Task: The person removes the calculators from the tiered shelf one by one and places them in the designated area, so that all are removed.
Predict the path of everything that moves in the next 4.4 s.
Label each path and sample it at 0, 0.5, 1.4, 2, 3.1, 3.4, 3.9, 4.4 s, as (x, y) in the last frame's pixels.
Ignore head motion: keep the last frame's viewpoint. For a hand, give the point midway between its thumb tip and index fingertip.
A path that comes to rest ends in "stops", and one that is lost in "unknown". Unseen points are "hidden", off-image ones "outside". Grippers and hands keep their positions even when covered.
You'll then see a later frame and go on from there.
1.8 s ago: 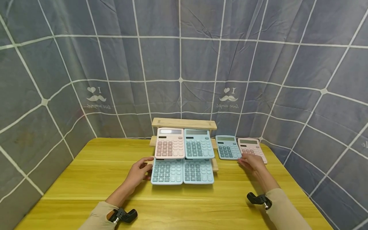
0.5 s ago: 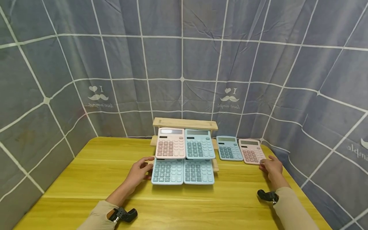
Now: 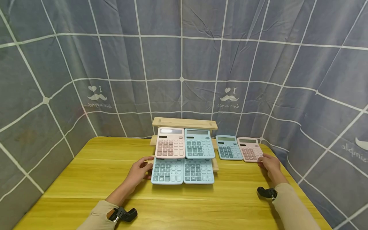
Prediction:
right hand: (261, 158) (261, 157) (258, 152) (247, 147) (223, 148) (218, 149) (212, 150) (209, 152)

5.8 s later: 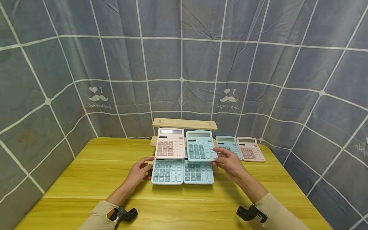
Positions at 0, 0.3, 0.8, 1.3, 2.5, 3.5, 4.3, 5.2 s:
light blue calculator: (201, 146) (204, 145) (211, 146) (219, 147) (236, 151) (249, 156) (259, 162) (265, 168)
right hand: (212, 155) (215, 155) (223, 155) (230, 157) (247, 160) (261, 166) (272, 173) (278, 179)

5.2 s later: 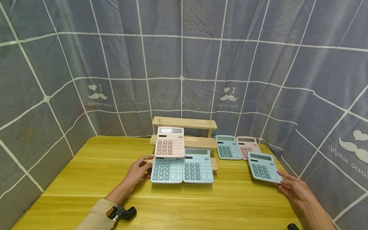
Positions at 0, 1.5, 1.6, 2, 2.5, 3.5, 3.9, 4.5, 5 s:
right hand: (277, 178) (271, 176) (271, 176) (271, 176) (273, 175) (262, 167) (255, 162) (240, 159) (229, 156)

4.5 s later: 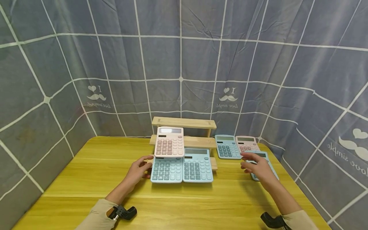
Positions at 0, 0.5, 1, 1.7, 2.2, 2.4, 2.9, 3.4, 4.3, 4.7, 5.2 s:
right hand: (240, 158) (228, 155) (219, 155) (206, 153) (197, 153) (194, 152) (187, 150) (183, 150) (178, 151) stops

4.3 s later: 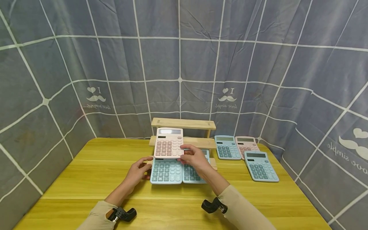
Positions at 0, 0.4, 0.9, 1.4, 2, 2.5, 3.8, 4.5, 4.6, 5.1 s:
pink calculator: (169, 143) (170, 143) (170, 143) (171, 144) (173, 144) (178, 144) (196, 146) (205, 147) (206, 148) (214, 150)
right hand: (178, 152) (178, 152) (178, 152) (179, 153) (182, 153) (188, 153) (208, 156) (218, 157) (219, 158) (227, 159)

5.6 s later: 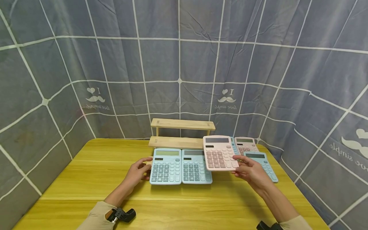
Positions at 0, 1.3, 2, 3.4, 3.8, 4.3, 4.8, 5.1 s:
pink calculator: (220, 153) (233, 161) (237, 166) (236, 168) (235, 168) (236, 167) (235, 165) (235, 164)
right hand: (233, 162) (245, 170) (248, 175) stops

